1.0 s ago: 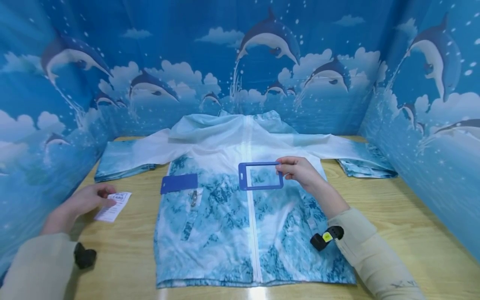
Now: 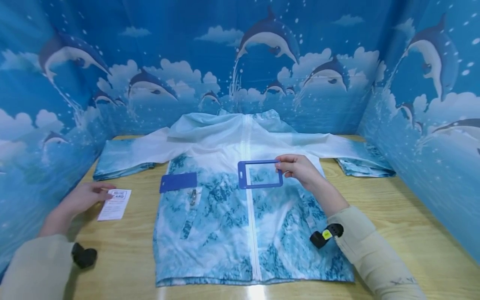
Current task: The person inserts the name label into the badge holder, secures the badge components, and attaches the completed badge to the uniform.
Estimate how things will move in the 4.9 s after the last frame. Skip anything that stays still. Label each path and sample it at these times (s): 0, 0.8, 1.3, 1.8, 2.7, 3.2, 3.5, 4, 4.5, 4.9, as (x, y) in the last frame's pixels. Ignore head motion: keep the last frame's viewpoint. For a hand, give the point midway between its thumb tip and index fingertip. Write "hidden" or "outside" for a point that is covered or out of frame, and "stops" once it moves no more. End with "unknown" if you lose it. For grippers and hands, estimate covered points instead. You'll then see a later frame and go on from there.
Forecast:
white printed ID card: (115, 204) (120, 197) (129, 192) (148, 189) (184, 185) (198, 184) (204, 179) (217, 173) (225, 174) (225, 177)
left hand: (111, 192) (116, 182) (126, 176) (145, 172) (179, 166) (193, 166) (197, 163) (205, 160) (216, 159) (215, 161)

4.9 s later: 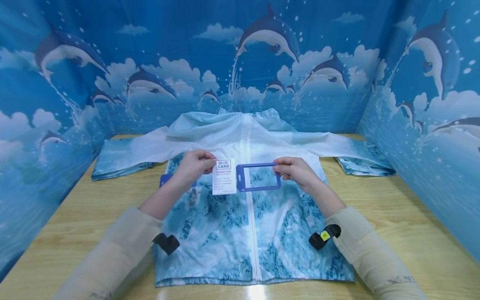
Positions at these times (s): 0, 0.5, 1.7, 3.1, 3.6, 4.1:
white printed ID card: (224, 177) (233, 172) (236, 176) (235, 175) (240, 169) (243, 171)
left hand: (215, 160) (221, 159) (223, 164) (221, 165) (223, 171) (226, 171)

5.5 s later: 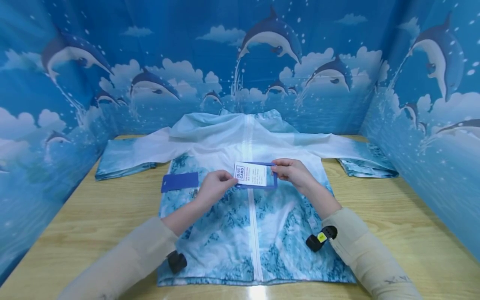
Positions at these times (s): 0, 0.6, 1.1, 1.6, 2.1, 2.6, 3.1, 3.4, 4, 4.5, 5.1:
left hand: (235, 182) (236, 184) (235, 177) (234, 178) (230, 178) (230, 178) (231, 177) (231, 177) (217, 170) (196, 168) (174, 164)

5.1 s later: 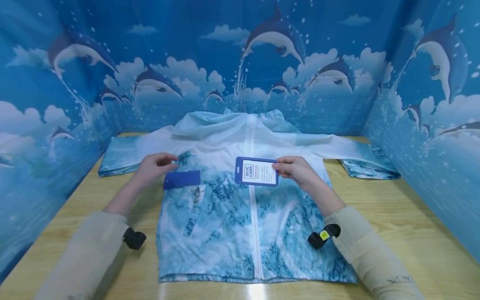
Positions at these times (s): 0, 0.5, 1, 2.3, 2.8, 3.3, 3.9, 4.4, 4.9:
solid blue badge back plate: (182, 179) (182, 179) (184, 179) (184, 179) (182, 178) (182, 177) (182, 173) (181, 171) (187, 166)
left hand: (177, 162) (168, 167) (169, 174) (170, 179) (167, 178) (166, 174) (165, 169) (163, 163) (168, 157)

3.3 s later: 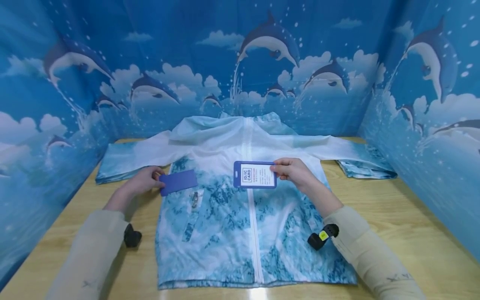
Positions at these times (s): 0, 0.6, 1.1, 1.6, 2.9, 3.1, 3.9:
solid blue badge back plate: (179, 182) (178, 178) (177, 176) (182, 171) (212, 172) (216, 174) (222, 176)
left hand: (163, 179) (162, 174) (161, 168) (165, 162) (196, 162) (200, 163) (208, 165)

